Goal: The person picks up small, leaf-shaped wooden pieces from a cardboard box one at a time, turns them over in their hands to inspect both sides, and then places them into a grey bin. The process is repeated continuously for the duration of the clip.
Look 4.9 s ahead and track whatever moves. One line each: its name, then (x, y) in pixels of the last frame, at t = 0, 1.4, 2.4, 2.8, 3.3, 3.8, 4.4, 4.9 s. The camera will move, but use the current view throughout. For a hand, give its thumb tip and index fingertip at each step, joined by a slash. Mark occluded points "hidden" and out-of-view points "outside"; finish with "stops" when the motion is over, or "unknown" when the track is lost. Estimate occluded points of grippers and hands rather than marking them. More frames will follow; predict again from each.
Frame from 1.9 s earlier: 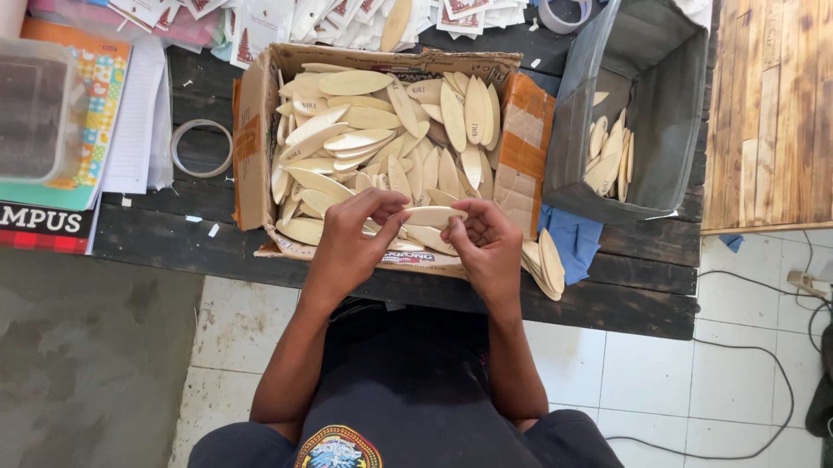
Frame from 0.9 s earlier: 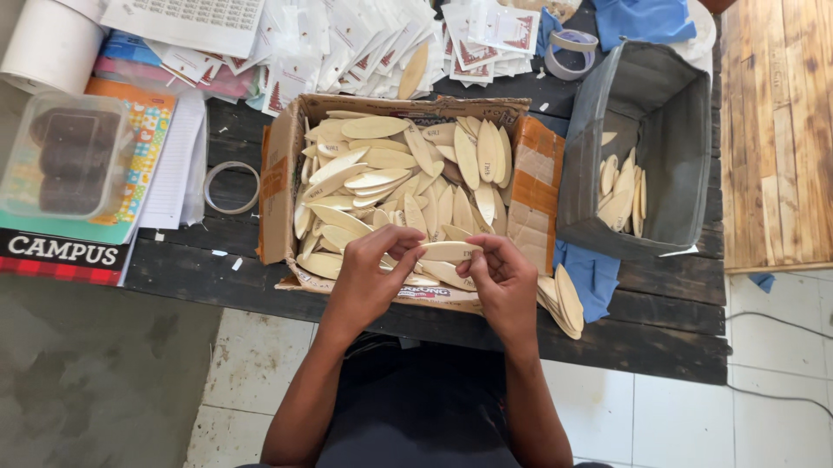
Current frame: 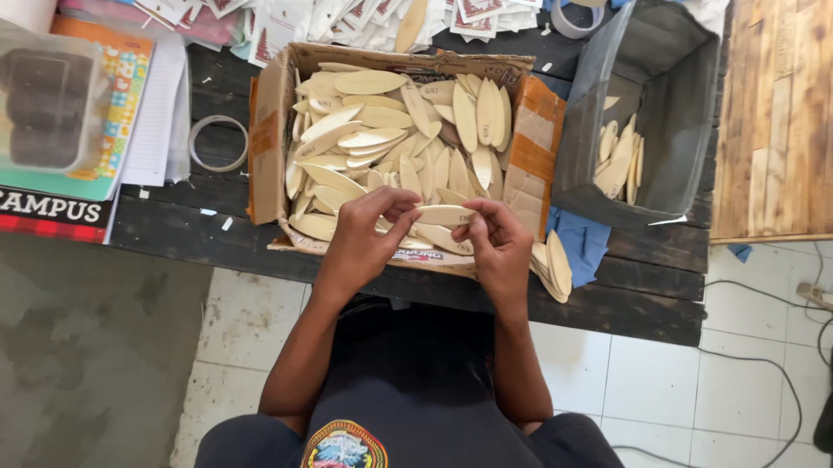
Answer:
leaf-shaped wooden piece: (444, 214) (441, 214) (495, 217) (574, 251) (564, 260) stops
leaf-shaped wooden piece: (441, 238) (441, 238) (441, 238) (441, 238) (441, 238) (441, 238) (440, 223) (439, 209)
left hand: (422, 212)/(424, 199) (419, 211)/(429, 204) (408, 200)/(424, 195) (430, 205)/(434, 198) (433, 210)/(433, 198) (427, 209)/(428, 198) (420, 212)/(426, 201) (421, 202)/(424, 180)
right hand: (474, 214)/(467, 201) (477, 214)/(477, 203) (492, 232)/(519, 216) (571, 263)/(592, 258) (553, 268)/(577, 270) (550, 249)/(572, 239) (446, 243)/(445, 231) (432, 206)/(427, 194)

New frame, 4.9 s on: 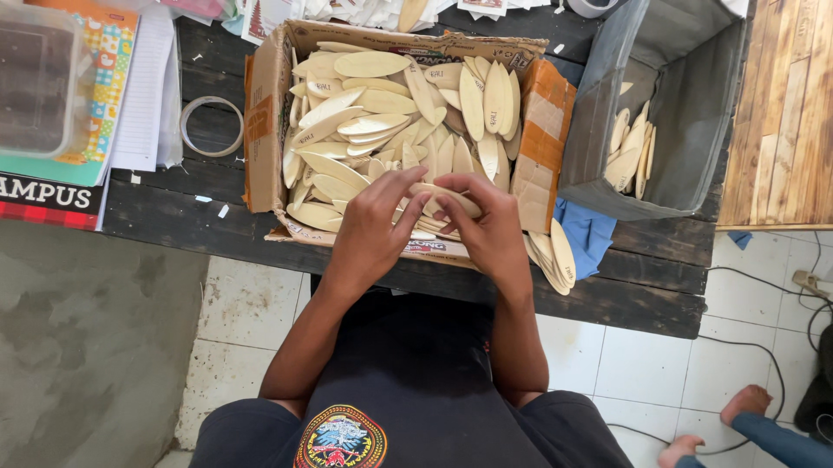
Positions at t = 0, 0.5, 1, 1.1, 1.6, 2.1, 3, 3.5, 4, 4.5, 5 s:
left hand: (428, 193)/(431, 170) (410, 185)/(425, 188) (418, 194)/(427, 197) (419, 196)/(427, 199) (410, 204)/(428, 196) (414, 212)/(435, 197) (423, 216)/(444, 204) (429, 223)/(446, 213) (426, 222)/(442, 212) (425, 223)/(439, 215) (422, 217)/(440, 210)
right hand: (439, 197)/(434, 184) (464, 187)/(464, 161) (453, 195)/(449, 168) (452, 195)/(448, 169) (450, 201)/(444, 171) (453, 196)/(441, 174) (437, 204)/(438, 191) (448, 208)/(443, 196) (443, 210)/(438, 198) (447, 207)/(437, 192) (453, 205)/(438, 187)

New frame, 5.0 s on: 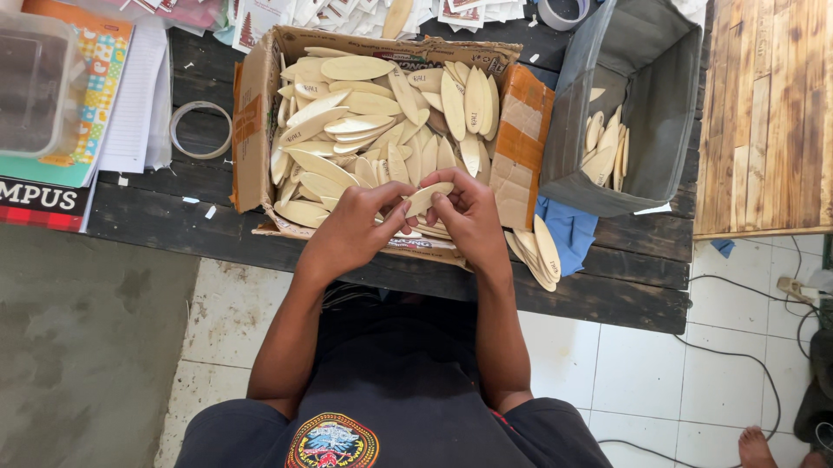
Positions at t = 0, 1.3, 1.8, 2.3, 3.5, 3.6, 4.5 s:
left hand: (406, 207)/(423, 200) (404, 203)/(424, 196) (403, 202)/(424, 197) (404, 202)/(424, 195) (393, 198)/(418, 182) stops
right hand: (436, 197)/(421, 180) (446, 195)/(421, 181) (444, 191)/(421, 179) (443, 195)/(422, 180) (455, 183)/(438, 169) (453, 183)/(436, 168) (448, 185)/(430, 169)

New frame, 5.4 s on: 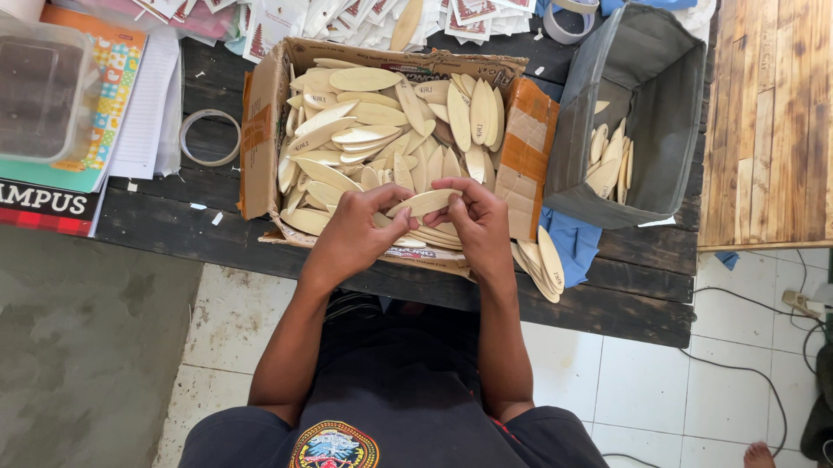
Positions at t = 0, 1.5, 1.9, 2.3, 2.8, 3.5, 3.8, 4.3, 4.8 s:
left hand: (410, 215)/(425, 199) (411, 214)/(423, 214) (410, 218)/(425, 214) (411, 220)/(420, 220) (408, 220)/(418, 220) stops

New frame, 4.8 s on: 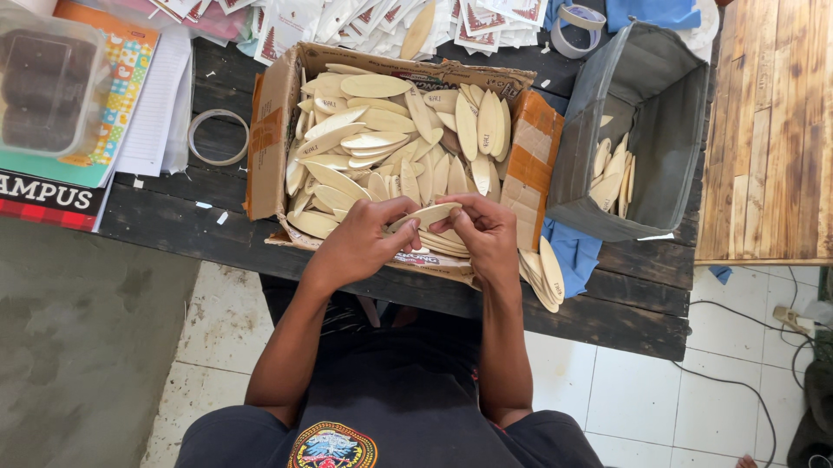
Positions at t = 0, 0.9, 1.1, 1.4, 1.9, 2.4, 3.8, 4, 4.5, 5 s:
leaf-shaped wooden piece: (427, 216) (430, 216) (430, 215) (434, 217) (434, 206) stops
left hand: (418, 225)/(422, 234) (422, 227)/(429, 232) (425, 226)/(430, 233) (424, 227)/(429, 233) (412, 214)/(429, 210) (410, 208)/(422, 201) (412, 207)/(437, 190) (414, 219)/(436, 195) stops
right hand: (452, 210)/(441, 196) (440, 211)/(440, 198) (437, 212)/(441, 199) (441, 215)/(443, 202) (453, 204)/(450, 191) (457, 198)/(457, 179) stops

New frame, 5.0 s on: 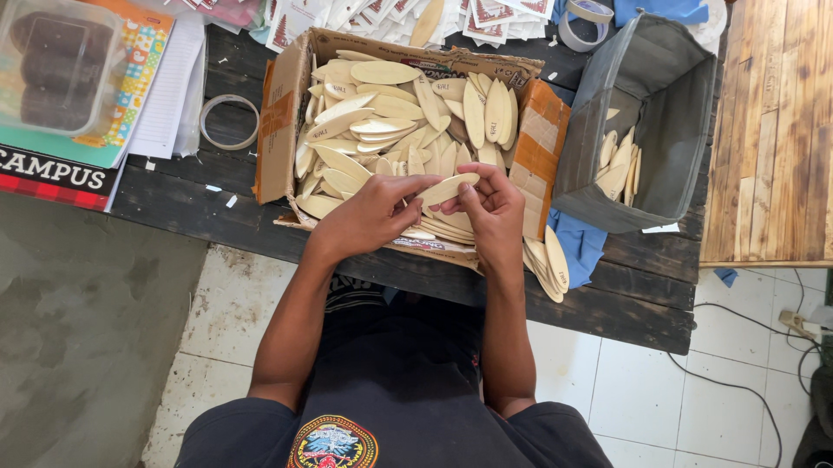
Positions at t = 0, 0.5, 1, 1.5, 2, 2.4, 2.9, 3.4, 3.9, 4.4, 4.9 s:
left hand: (416, 204)/(445, 180) (413, 201)/(443, 178) (420, 204)/(438, 200) (422, 207)/(429, 194) (420, 210)/(431, 206) (421, 207)/(430, 198) (422, 210)/(429, 198) (421, 211)/(427, 200) (423, 210)/(427, 201) (425, 203)/(426, 205) (430, 198)/(435, 198)
right hand: (461, 186)/(461, 166) (460, 185)/(458, 168) (457, 188)/(454, 169) (455, 189)/(452, 169) (453, 192)/(450, 174) (455, 191)/(452, 171) (455, 190)/(452, 171) (454, 192)/(451, 172) (442, 200)/(448, 175) (451, 190)/(449, 183) (482, 177)/(456, 178)

